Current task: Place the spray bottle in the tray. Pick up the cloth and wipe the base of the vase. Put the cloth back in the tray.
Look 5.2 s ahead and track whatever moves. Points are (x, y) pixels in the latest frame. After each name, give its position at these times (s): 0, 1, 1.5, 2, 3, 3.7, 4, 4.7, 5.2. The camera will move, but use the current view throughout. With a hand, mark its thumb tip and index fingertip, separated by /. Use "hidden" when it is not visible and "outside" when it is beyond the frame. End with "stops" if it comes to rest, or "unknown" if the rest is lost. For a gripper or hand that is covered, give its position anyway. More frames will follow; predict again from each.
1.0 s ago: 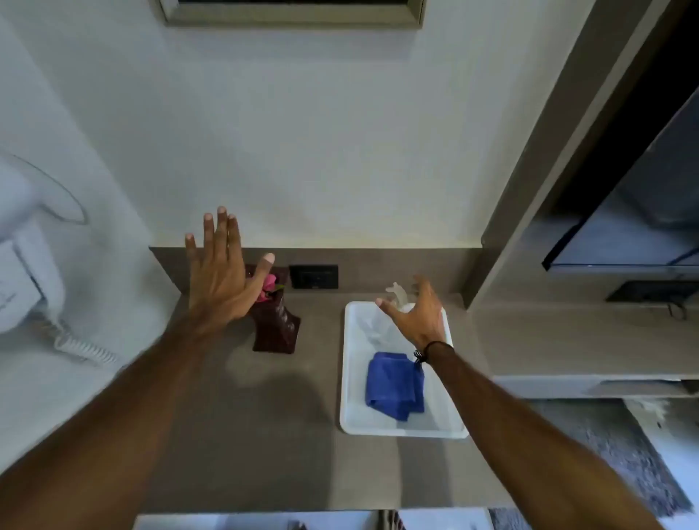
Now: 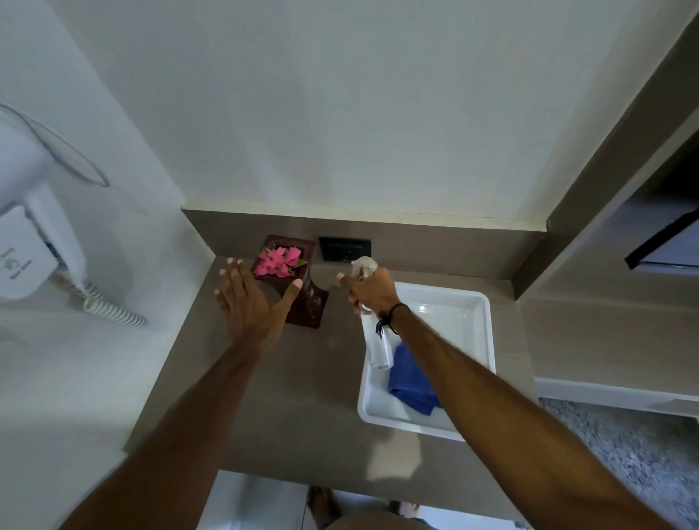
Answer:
clear spray bottle: (372, 314) (423, 297) (421, 307) stops
blue cloth: (413, 381) (413, 381) (413, 381) (417, 380) (320, 295) (310, 286) (324, 281) (311, 278) (364, 314)
left hand: (298, 285)/(236, 262) (299, 284)/(239, 264) (299, 283)/(240, 262) (299, 282)/(243, 262) (297, 279)/(248, 257) (296, 280)/(243, 261) (297, 279)/(243, 260) (296, 278)/(247, 261) (319, 306)/(308, 307)
right hand: (340, 277)/(351, 289) (403, 266)/(406, 283) (402, 340)/(434, 319) (406, 372)/(428, 364) (312, 308)/(312, 295) (306, 310)/(310, 285) (321, 307)/(325, 278) (309, 287)/(311, 271) (375, 318)/(375, 306)

